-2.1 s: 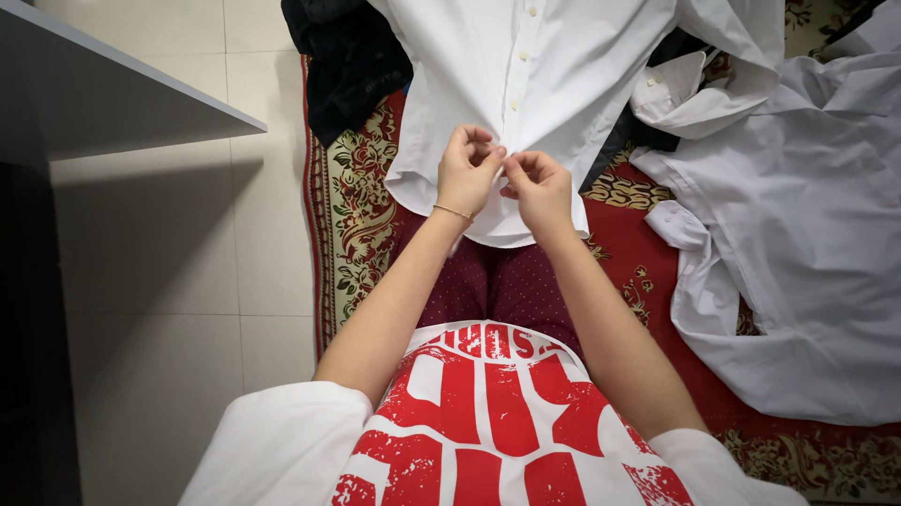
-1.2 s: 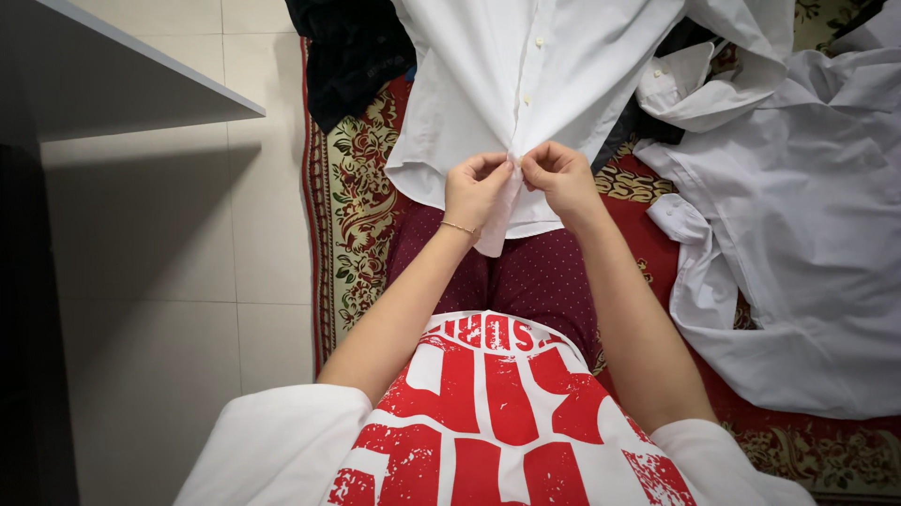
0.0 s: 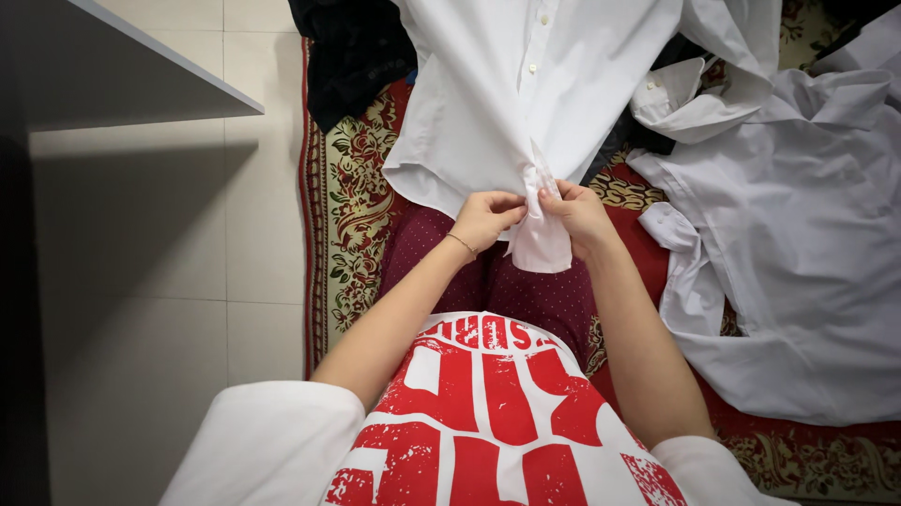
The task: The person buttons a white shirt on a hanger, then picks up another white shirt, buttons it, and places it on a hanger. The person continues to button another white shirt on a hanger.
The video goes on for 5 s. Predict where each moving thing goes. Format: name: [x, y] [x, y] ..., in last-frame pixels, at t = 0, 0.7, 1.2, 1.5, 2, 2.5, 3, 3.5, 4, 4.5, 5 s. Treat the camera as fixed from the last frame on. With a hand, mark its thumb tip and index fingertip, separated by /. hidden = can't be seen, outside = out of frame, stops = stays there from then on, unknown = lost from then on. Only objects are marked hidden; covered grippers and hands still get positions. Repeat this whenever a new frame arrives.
white button-up shirt on a hanger: [535, 56] [533, 61] [530, 54] [530, 56] outside [576, 28] outside outside outside outside [639, 6]
left hand: [523, 210]/[527, 203] [495, 188]/[485, 192] [491, 199]/[488, 187] [475, 210]/[469, 201] [476, 210]/[461, 200] [593, 68]/[583, 53] outside outside unknown
right hand: [540, 192]/[532, 189] [523, 225]/[527, 196] [517, 225]/[516, 202] [517, 227]/[517, 215] [504, 241]/[503, 237] outside outside outside outside unknown

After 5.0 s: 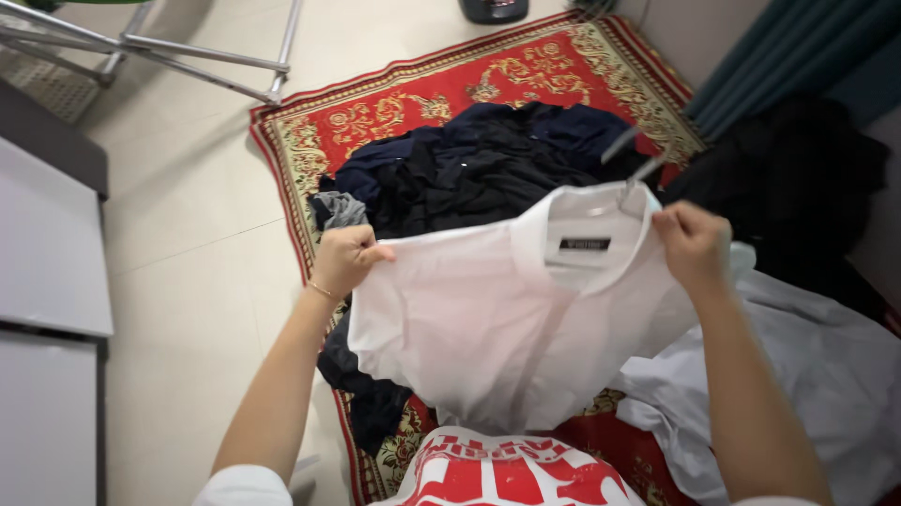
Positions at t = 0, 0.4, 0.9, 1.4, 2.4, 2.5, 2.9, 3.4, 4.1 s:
white button-up shirt on a hanger: [521, 323] [541, 305] [479, 301] [524, 314] [673, 379] [669, 377] [675, 374] [664, 364] [694, 387]
pale lavender-white shirt on a hanger: [795, 365] [795, 365] [795, 365] [795, 365] [795, 365] [795, 365] [795, 365] [819, 343] [841, 344]
left hand: [399, 254]/[365, 253] [319, 267]/[324, 263] [555, 239]/[554, 238] [581, 225]/[581, 240] [756, 462]/[732, 436] [753, 445]/[739, 421] [722, 444]/[710, 427] [757, 413]/[750, 406] [788, 372]/[749, 331]
right hand: [658, 212]/[662, 226] [686, 136]/[696, 173] [575, 254]/[577, 260] [609, 381]/[616, 376] [752, 480]/[736, 478] [747, 486]/[731, 482] [743, 461]/[770, 477] [770, 427]/[772, 426] [764, 410]/[769, 402]

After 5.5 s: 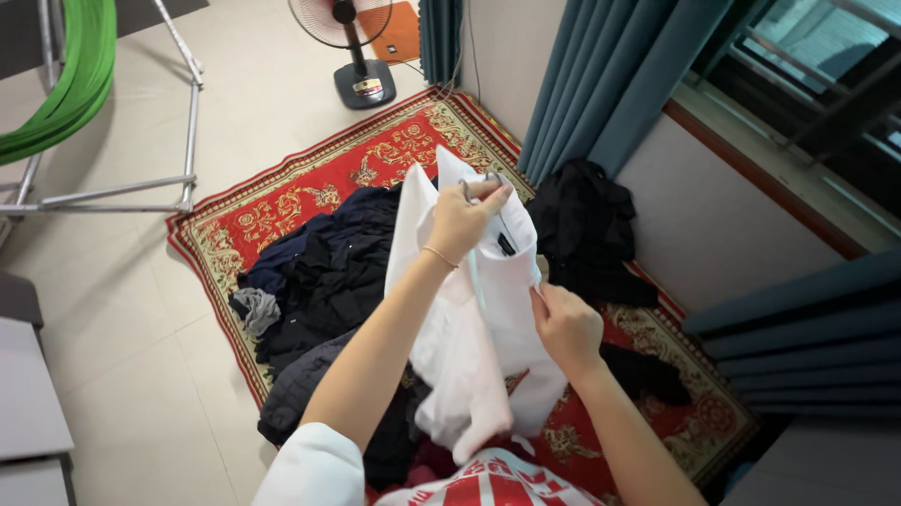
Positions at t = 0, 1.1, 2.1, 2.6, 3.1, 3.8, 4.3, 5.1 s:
white button-up shirt on a hanger: [450, 316] [466, 310] [459, 317] [453, 317] [459, 334] [478, 323] [470, 327] [484, 315]
pale lavender-white shirt on a hanger: [514, 316] [555, 283] [517, 335] [496, 317] [502, 207] [552, 225] [537, 217] [551, 214]
left hand: [504, 193]/[500, 189] [499, 163]/[494, 186] [451, 172]/[458, 175] [457, 171]/[466, 182] [440, 172]/[436, 213] [467, 186]/[439, 223] [457, 181]/[429, 220] [472, 189]/[444, 228]
right hand: [531, 290]/[538, 289] [569, 269]/[573, 252] [487, 275]/[485, 270] [469, 274]/[489, 268] [501, 274]/[500, 276] [533, 237]/[534, 238] [570, 239]/[568, 219] [564, 245]/[569, 223]

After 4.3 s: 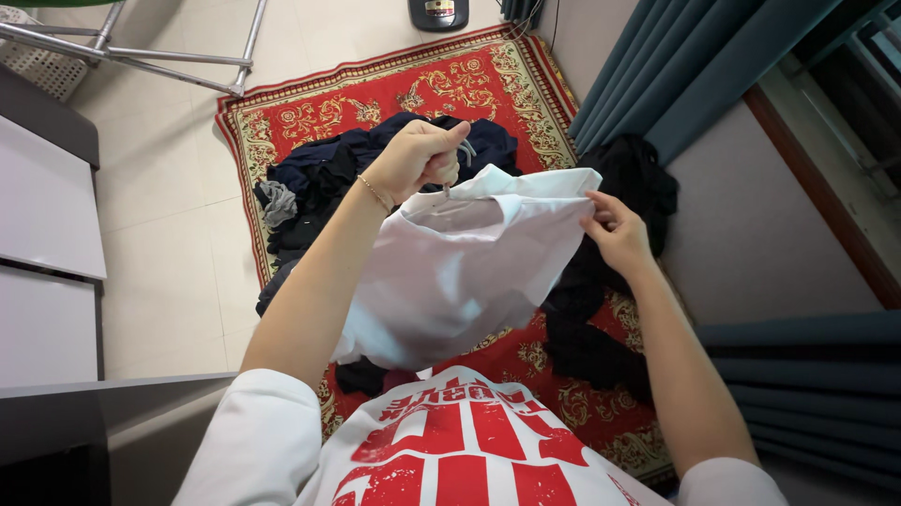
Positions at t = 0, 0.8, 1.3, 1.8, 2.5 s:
white button-up shirt on a hanger: [450, 281] [467, 273] [452, 288] [456, 282] [445, 251]
pale lavender-white shirt on a hanger: [542, 187] [557, 187] [555, 190] [527, 177] [477, 183]
left hand: [462, 123]/[422, 160] [476, 137]/[436, 173] [489, 143]/[453, 180] [485, 114]/[492, 131] [465, 101]/[462, 97]
right hand: [582, 219]/[587, 196] [570, 224]/[583, 201] [543, 230]/[538, 204] [472, 250]/[486, 233] [486, 259]/[497, 227]

